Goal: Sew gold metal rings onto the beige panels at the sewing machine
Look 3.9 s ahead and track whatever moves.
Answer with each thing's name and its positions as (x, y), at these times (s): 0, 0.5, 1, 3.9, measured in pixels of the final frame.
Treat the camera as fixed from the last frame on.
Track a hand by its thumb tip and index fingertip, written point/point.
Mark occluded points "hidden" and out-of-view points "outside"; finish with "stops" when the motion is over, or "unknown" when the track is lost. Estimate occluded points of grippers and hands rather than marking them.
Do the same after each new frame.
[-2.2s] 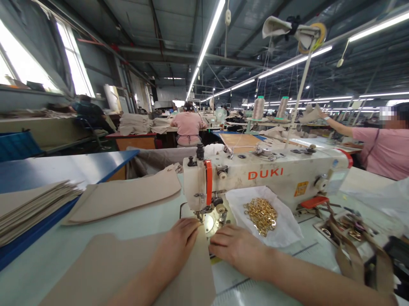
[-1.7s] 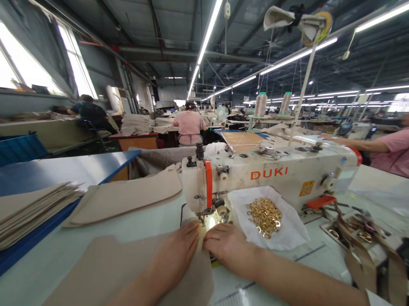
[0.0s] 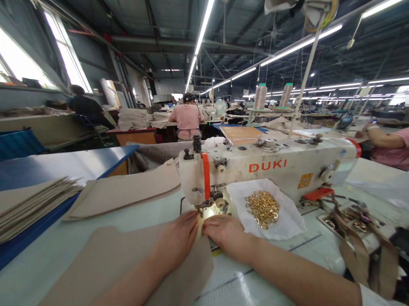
beige panel: (133, 263) outside (5, 233) (117, 192)
beige panel: (26, 196) (26, 196) (26, 196) outside
left hand: (198, 222)/(203, 219) (178, 272)/(182, 237) outside/(33, 198) outside
right hand: (204, 236)/(201, 237) (190, 265)/(190, 267) (193, 261)/(182, 253) (205, 256)/(186, 263)

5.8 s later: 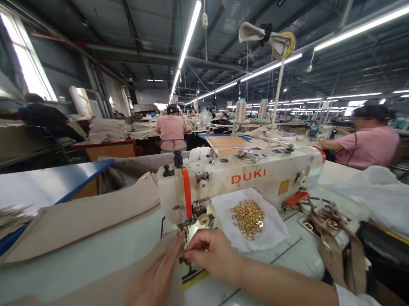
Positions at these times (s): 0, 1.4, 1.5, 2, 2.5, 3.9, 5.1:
small beige fabric tab: (182, 252) (179, 253) (179, 254) (181, 256) (181, 257) (173, 269) (176, 268)
gold metal ring: hidden hidden hidden (223, 231) (188, 250) (175, 265) (179, 264)

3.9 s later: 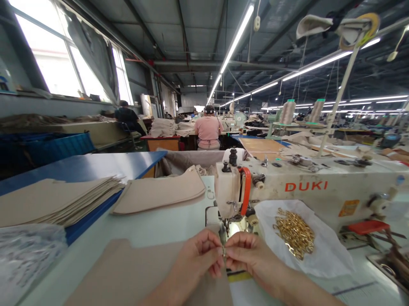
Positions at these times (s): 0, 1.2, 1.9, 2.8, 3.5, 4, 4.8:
beige panel: (147, 274) (147, 274) (147, 274) (149, 284) (149, 294) (154, 294) (156, 284)
left hand: (228, 244)/(219, 249) (219, 261)/(213, 258) (225, 253)/(216, 251) (207, 245)/(212, 237) (214, 257)/(219, 259) (216, 252)/(219, 264) (217, 251)/(219, 263)
right hand: (225, 251)/(226, 250) (229, 257)/(230, 261) (227, 253)/(230, 254) (226, 254)/(228, 258) (221, 256)/(222, 259) (224, 249)/(223, 257) (231, 263)/(226, 261)

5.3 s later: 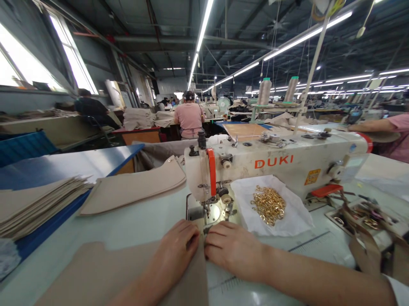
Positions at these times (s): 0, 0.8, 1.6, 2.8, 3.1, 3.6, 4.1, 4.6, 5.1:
beige panel: (128, 274) (130, 269) (128, 271) (144, 251) (147, 247) (147, 244) (144, 255) (145, 247) (151, 241)
left hand: (195, 233)/(198, 243) (200, 231)/(201, 241) (201, 233)/(201, 242) (204, 216)/(210, 221) (205, 215)/(210, 218) (204, 214)/(210, 217) (203, 221)/(209, 217) stops
right hand: (207, 261)/(208, 257) (201, 268)/(205, 268) (202, 261)/(202, 257) (211, 233)/(211, 230) (211, 231)/(210, 228) (210, 230)/(211, 227) (210, 235)/(209, 233) stops

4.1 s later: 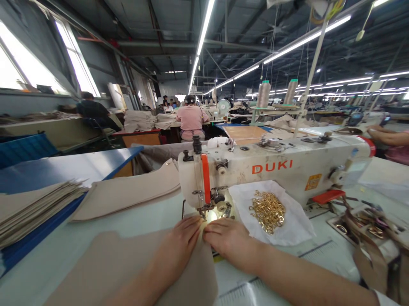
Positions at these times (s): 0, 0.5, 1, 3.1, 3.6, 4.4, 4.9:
beige panel: (134, 267) (137, 258) (144, 252) (125, 193) (124, 197) stops
beige panel: (27, 202) (27, 202) (27, 202) (27, 202) outside hidden outside
left hand: (199, 229)/(206, 224) (196, 232)/(205, 225) (198, 229)/(205, 223) (135, 204)/(138, 193) unknown
right hand: (206, 245)/(205, 242) (206, 246)/(207, 246) (207, 243)/(206, 243) (197, 260)/(190, 257) unknown

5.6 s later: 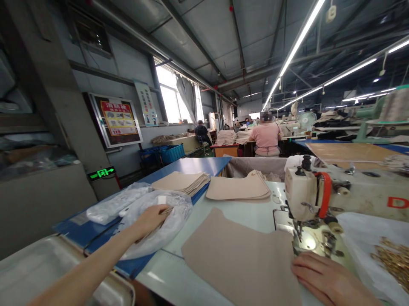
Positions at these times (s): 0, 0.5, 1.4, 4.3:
beige panel: (242, 258) (242, 258) (267, 253) (274, 236)
small beige fabric tab: hidden (155, 208) (273, 219) hidden
left hand: (168, 212)/(169, 215) (160, 205)/(157, 211) (273, 221)/(274, 225) unknown
right hand: (301, 278)/(289, 273) (304, 276)/(291, 273) (295, 263)/(296, 266) (376, 236)/(373, 235)

